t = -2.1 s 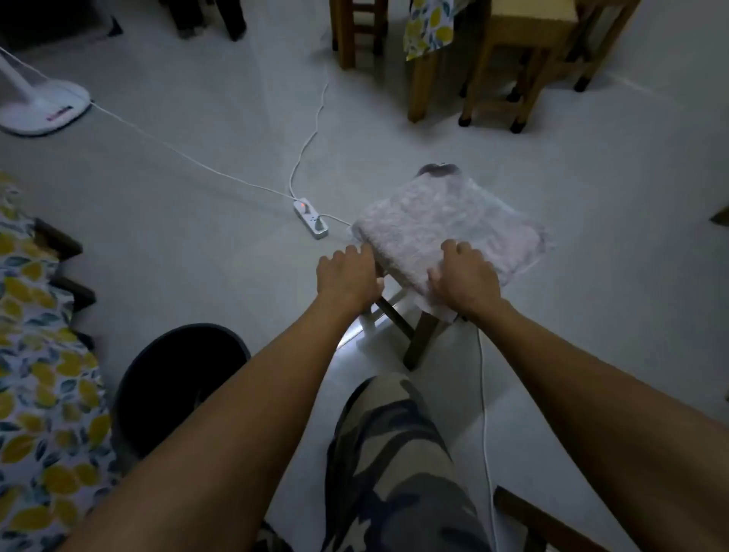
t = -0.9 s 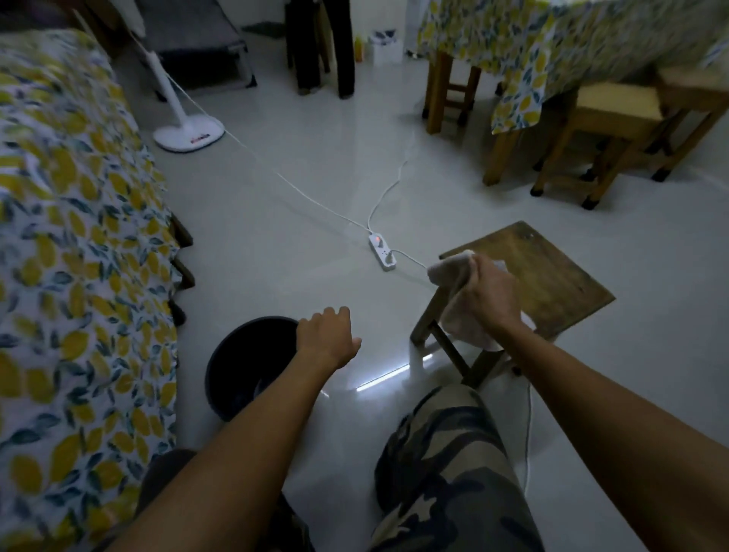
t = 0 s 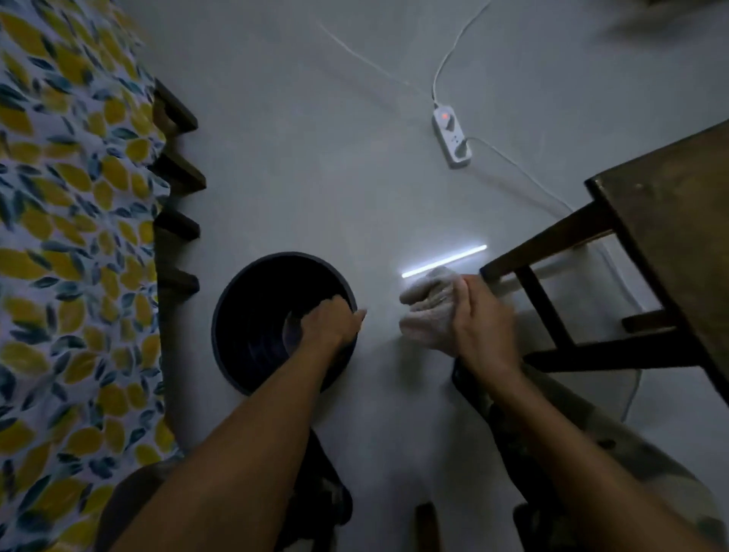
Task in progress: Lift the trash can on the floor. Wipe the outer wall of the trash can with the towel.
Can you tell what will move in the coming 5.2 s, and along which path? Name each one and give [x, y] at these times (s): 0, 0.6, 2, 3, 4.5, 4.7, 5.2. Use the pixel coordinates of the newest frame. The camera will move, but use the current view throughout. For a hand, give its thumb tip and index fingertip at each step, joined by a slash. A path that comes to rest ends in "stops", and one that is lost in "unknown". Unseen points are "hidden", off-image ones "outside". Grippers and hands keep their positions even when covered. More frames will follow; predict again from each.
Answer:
pale pink towel: [435, 310] [411, 315] [317, 299] [333, 283] [331, 295] [342, 292] [363, 282]
black plastic trash can: [285, 323] [276, 321] [323, 312] [319, 322] [322, 328] [323, 323] [316, 280]
left hand: [364, 307]/[339, 310] [315, 301]/[303, 301] [303, 328]/[276, 278] [316, 361]/[275, 297] [321, 358]/[279, 301] [321, 362]/[279, 290] [302, 348]/[274, 285]
right hand: [460, 278]/[451, 285] [435, 281]/[421, 290] [297, 347]/[296, 323] [313, 274]/[318, 264] [300, 332]/[302, 307] [344, 271]/[354, 265] [385, 258]/[386, 264]

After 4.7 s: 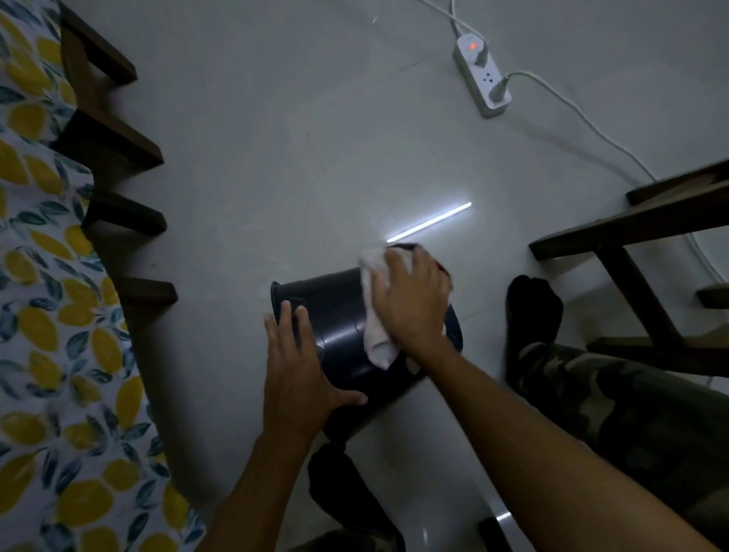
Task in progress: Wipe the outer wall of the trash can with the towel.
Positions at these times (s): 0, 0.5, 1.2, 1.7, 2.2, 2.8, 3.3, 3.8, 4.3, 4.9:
pale pink towel: [387, 302] [417, 287] [340, 332] [396, 317] [400, 318] [385, 315] [385, 323] [371, 320] [371, 322] [429, 337]
black plastic trash can: [359, 339] [344, 285] [352, 332] [345, 333] [346, 336] [345, 344] [343, 345] [344, 349] [347, 346] [359, 345]
left hand: [374, 403]/[299, 307] [343, 385]/[295, 304] [356, 347]/[310, 278] [349, 389]/[296, 286] [353, 416]/[298, 309] [355, 432]/[304, 328] [362, 438]/[306, 336] [361, 435]/[308, 343] [362, 431]/[311, 346] [359, 342]/[300, 298]
right hand: [385, 271]/[391, 259] [443, 250]/[438, 256] [336, 393]/[329, 354] [379, 369]/[382, 330] [398, 323]/[413, 289] [369, 336]/[374, 296] [367, 289]/[374, 277] [358, 271]/[365, 271] [358, 271]/[363, 270] [454, 306]/[452, 298]

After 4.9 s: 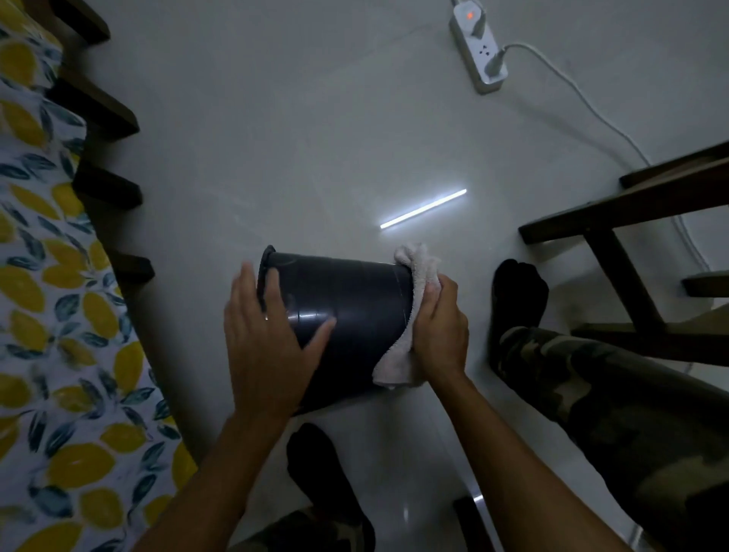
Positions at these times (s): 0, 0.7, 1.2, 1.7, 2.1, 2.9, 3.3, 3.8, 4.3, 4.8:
pale pink towel: [410, 319] [405, 322] [279, 302] [320, 295] [360, 301] [327, 295] [382, 285] [363, 305] [338, 307] [391, 311]
black plastic trash can: [336, 324] [313, 301] [326, 329] [323, 331] [318, 331] [326, 331] [324, 330] [324, 330] [328, 339] [332, 342]
left hand: [335, 321]/[273, 274] [303, 332]/[226, 312] [309, 330]/[248, 278] [322, 372]/[241, 288] [323, 369]/[239, 284] [327, 371]/[247, 287] [331, 369]/[251, 284] [334, 375]/[254, 291] [337, 387]/[256, 305] [350, 393]/[265, 318]
right hand: [436, 286]/[435, 279] [432, 287]/[427, 283] [275, 353]/[272, 305] [308, 357]/[292, 315] [352, 272]/[350, 263] [297, 332]/[292, 293] [372, 296]/[374, 268] [349, 273]/[359, 258] [296, 257]/[313, 254] [393, 285]/[392, 280]

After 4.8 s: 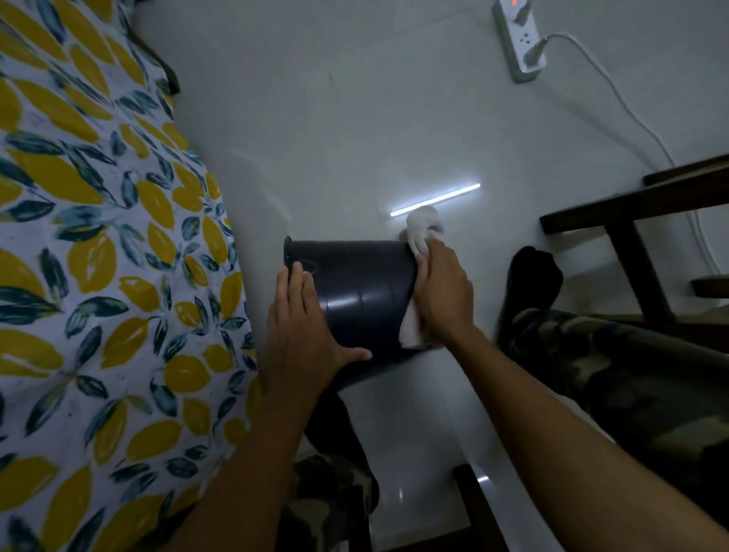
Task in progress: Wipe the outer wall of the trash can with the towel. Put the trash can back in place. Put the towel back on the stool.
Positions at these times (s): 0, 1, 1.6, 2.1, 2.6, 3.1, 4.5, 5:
pale pink towel: [419, 279] [385, 273] [472, 315] [459, 318] [471, 343] [558, 543] hidden hidden
black plastic trash can: [359, 305] [368, 294] [317, 238] [337, 249] stops
left hand: [380, 347]/[305, 273] [329, 264]/[310, 254] [352, 259]/[339, 224] [396, 327]/[394, 295] [419, 320]/[404, 295] [531, 395]/[541, 366] unknown
right hand: [425, 254]/[423, 250] [372, 249]/[374, 226] [491, 283]/[488, 287] [488, 270]/[474, 272] [488, 304]/[465, 289] outside/[601, 509] unknown

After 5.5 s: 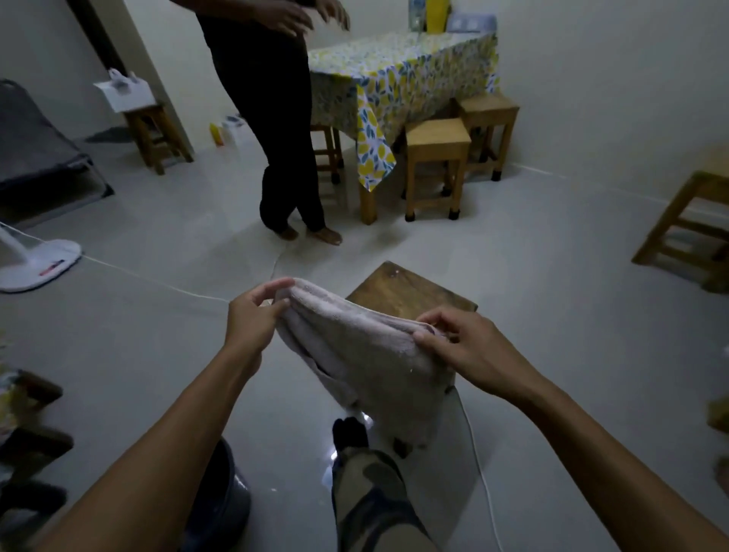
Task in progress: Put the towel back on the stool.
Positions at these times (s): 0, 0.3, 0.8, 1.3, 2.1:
pale pink towel: [367, 355] [386, 313] [396, 316] stops
left hand: [289, 300]/[295, 280] [347, 256]/[346, 230] [401, 316]/[393, 295] stops
right hand: [415, 331]/[413, 326] [440, 276]/[443, 276] [409, 315]/[424, 297] stops

